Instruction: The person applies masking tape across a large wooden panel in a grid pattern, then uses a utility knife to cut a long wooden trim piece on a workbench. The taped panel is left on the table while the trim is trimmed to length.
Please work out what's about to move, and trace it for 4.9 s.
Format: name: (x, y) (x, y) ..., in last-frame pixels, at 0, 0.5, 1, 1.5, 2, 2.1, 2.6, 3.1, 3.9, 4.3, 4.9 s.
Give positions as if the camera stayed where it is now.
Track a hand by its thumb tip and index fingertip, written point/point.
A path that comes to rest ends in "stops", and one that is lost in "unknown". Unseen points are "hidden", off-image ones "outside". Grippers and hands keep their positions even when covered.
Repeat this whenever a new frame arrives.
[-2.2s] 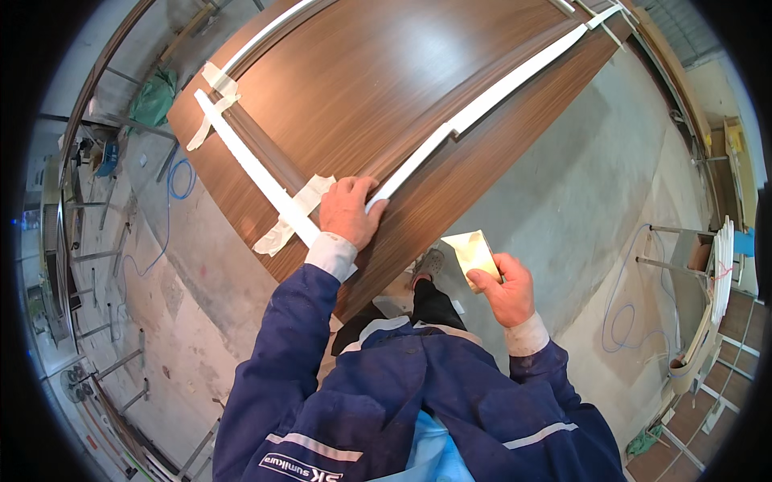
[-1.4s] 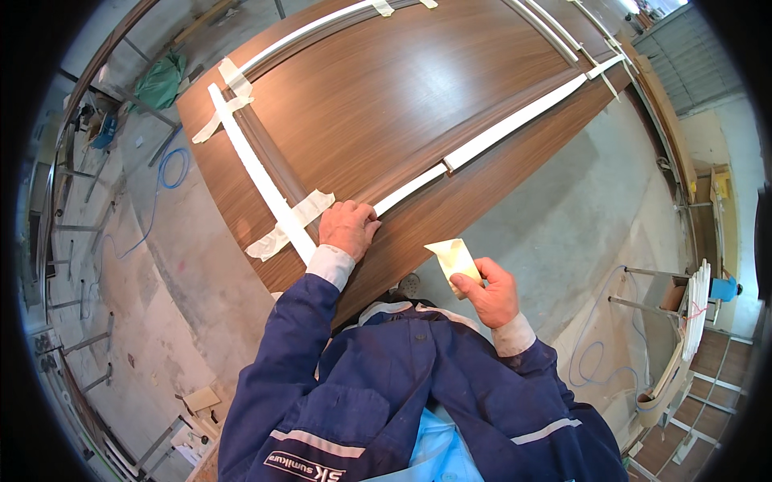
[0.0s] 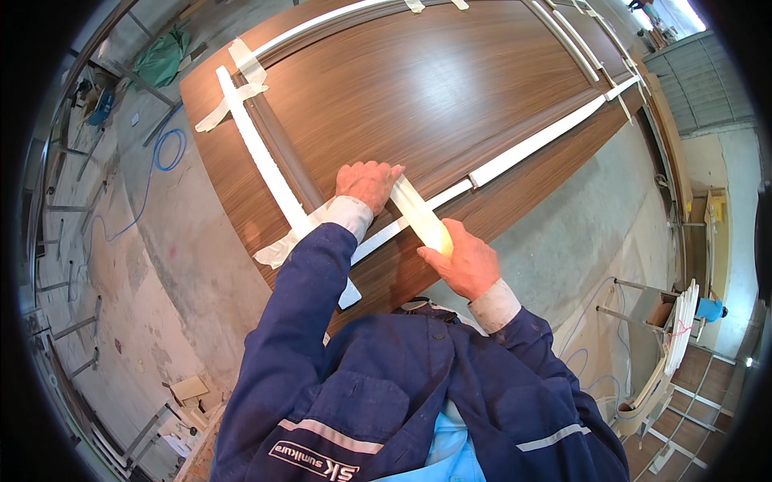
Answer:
roll of masking tape: (438, 240) (436, 246) (445, 261) (454, 282) (464, 282) (468, 291) (519, 323) (548, 250) (581, 214) (581, 183) (572, 156)
left hand: (402, 171)/(382, 181) (412, 183)/(405, 170) (427, 228)/(418, 194) (433, 238)/(415, 192) (438, 239)/(424, 193) (439, 239)/(425, 194) (440, 248)/(420, 194) (437, 266)/(419, 193) (575, 205)/(573, 206) (580, 169)/(582, 174) (570, 140)/(562, 151)
right hand: (424, 250)/(445, 232) (421, 250)/(443, 241) (435, 253)/(455, 262) (446, 254)/(451, 264) (452, 255)/(457, 262) (460, 271)/(465, 279) (528, 304)/(529, 312) (543, 265)/(550, 243) (588, 228)/(584, 193) (585, 193)/(575, 157) (587, 146)/(582, 138)

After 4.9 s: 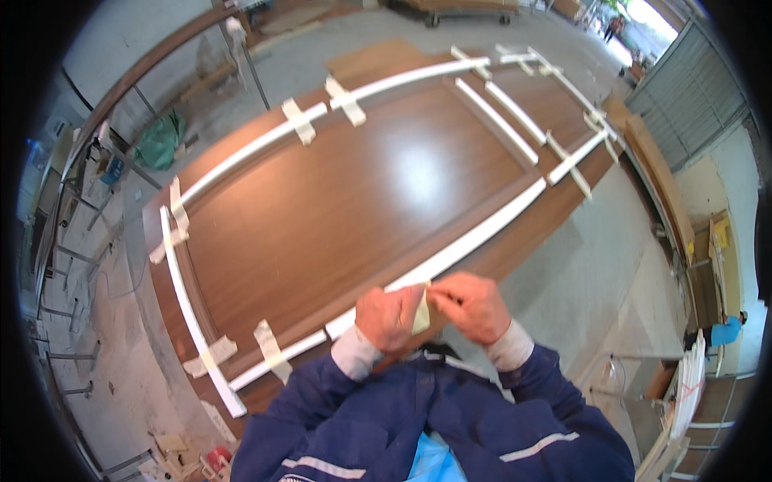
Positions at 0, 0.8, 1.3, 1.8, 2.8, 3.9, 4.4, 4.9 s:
roll of masking tape: (417, 311) (420, 311) (421, 347) (427, 362) (390, 343) (408, 381) (401, 382) (496, 387)
left hand: (415, 291)/(416, 300) (382, 285)/(401, 282) (397, 322)/(398, 324) (380, 296)/(379, 299) (347, 274)/(328, 273) (376, 324)/(368, 292) (398, 336)/(371, 289) (378, 306)/(357, 276)
right hand: (435, 298)/(431, 287) (434, 342)/(440, 305) (416, 369)/(429, 340) (420, 383)/(434, 363) (373, 355)/(396, 337) (406, 351)/(406, 372) (409, 360)/(405, 367) (513, 373)/(506, 374)

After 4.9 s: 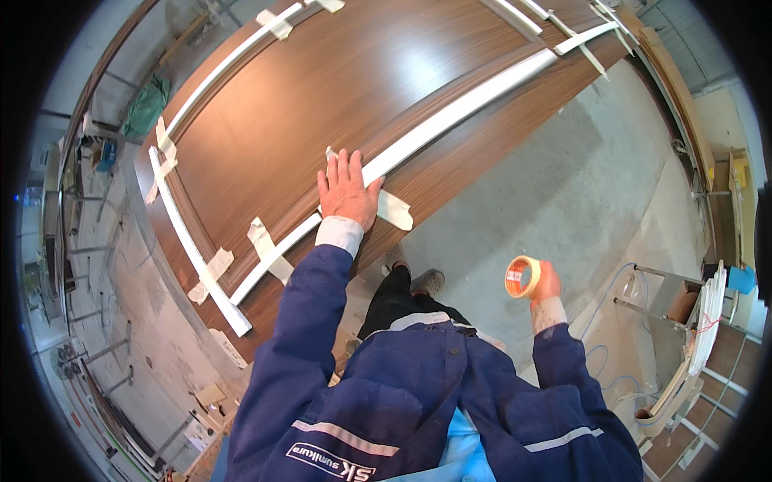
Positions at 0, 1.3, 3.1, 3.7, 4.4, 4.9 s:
roll of masking tape: (522, 277) (590, 103) (577, 110) (571, 89) (567, 85) (574, 106)
left hand: (379, 182)/(353, 153) (581, 104)/(582, 90) (559, 53)/(555, 56) (506, 34)/(494, 36) (527, 78)/(522, 55) (536, 74)/(519, 53)
right hand: (540, 261)/(531, 262) (593, 121)/(584, 109) (571, 103)/(578, 114) (565, 92)/(569, 78) (562, 83)/(564, 79) (562, 89)/(571, 96)

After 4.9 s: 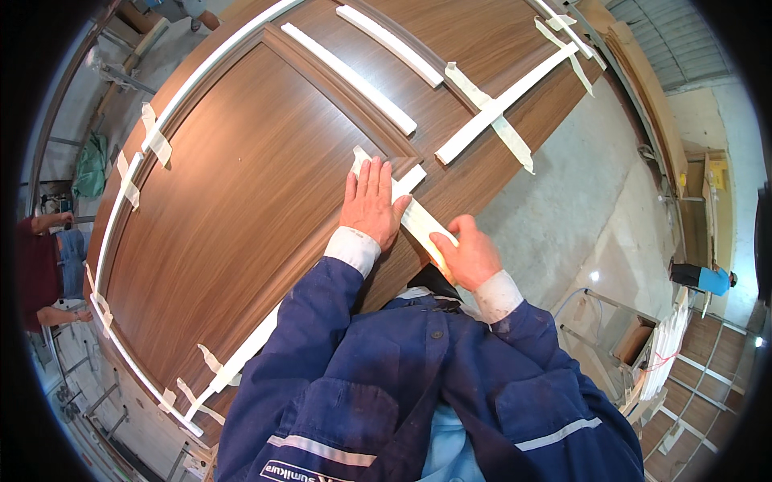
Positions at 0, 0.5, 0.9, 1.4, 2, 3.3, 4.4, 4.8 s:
roll of masking tape: (448, 255) (458, 272) (460, 264) (452, 276) (508, 256) (519, 143) (472, 141) (468, 137)
left hand: (405, 198)/(384, 164) (421, 207)/(385, 160) (427, 215)/(387, 159) (425, 212)/(387, 159) (439, 277)/(442, 230) (500, 150)/(503, 137) (485, 135)/(457, 120) (476, 132)/(448, 117)
right hand: (431, 236)/(452, 230) (446, 247)/(455, 267) (447, 235)/(462, 243) (454, 257)/(460, 261) (526, 241)/(515, 243) (496, 77)/(495, 111) (479, 117)/(466, 115) (470, 112)/(458, 112)

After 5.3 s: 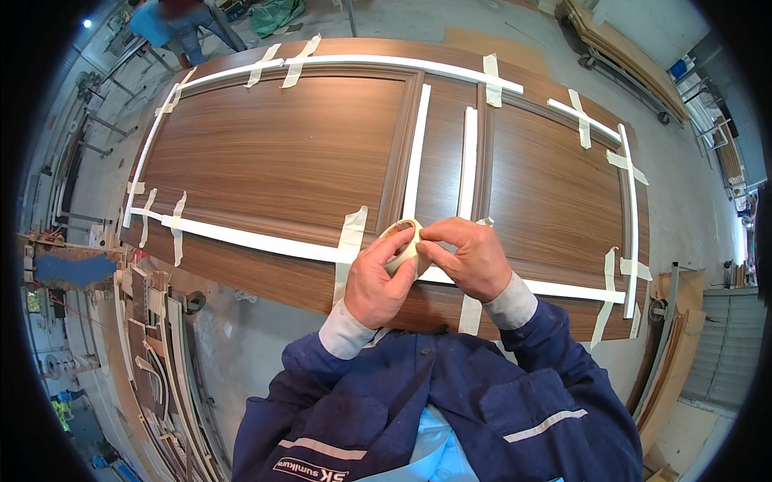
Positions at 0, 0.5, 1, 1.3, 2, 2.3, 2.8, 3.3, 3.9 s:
roll of masking tape: (403, 246) (423, 262) (450, 242) (447, 233) (510, 148) (522, 157) (528, 168) (517, 160) (514, 155)
left hand: (416, 260)/(414, 231) (406, 269)/(422, 241) (427, 224)/(431, 221) (417, 214)/(417, 212) (460, 136)/(454, 125) (441, 127)/(437, 120) (327, 96)/(339, 97) (367, 137)/(361, 139) (386, 151)/(357, 142)
right hand: (428, 245)/(427, 239) (463, 237)/(456, 229) (448, 267)/(459, 233) (453, 264)/(462, 231) (504, 160)/(536, 146) (521, 163)/(548, 151) (533, 163)/(553, 153) (520, 163)/(525, 143) (515, 157)/(521, 137)

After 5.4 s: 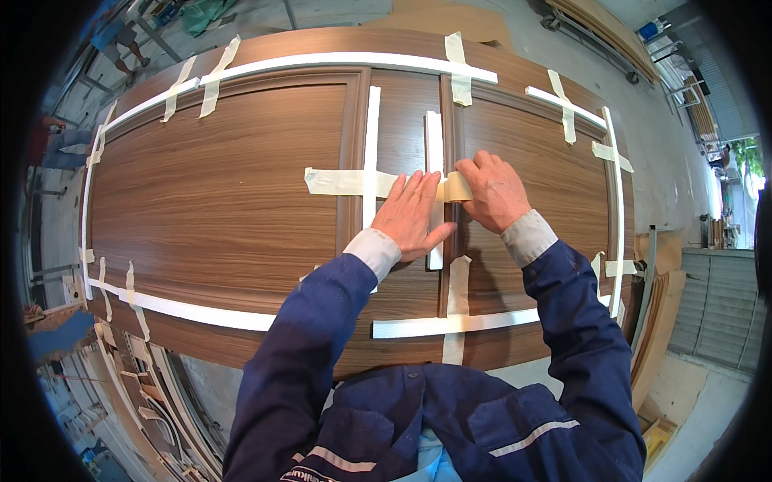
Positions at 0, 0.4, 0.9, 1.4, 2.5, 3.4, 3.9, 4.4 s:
roll of masking tape: (456, 187) (464, 182) (490, 185) (514, 198) (502, 194) (558, 225) stops
left hand: (449, 227)/(432, 175) (431, 226)/(432, 185) (437, 226)/(437, 184) (440, 225)/(440, 183) (493, 182)/(487, 182) (441, 135)/(434, 116) (448, 217)/(415, 167) (330, 184)/(294, 160)
right hand: (467, 195)/(464, 173) (445, 191)/(460, 172) (468, 187)/(489, 188) (498, 189)/(519, 193) (509, 182)/(516, 188) (445, 224)/(470, 189) (453, 221)/(477, 188) (533, 234)/(558, 217)

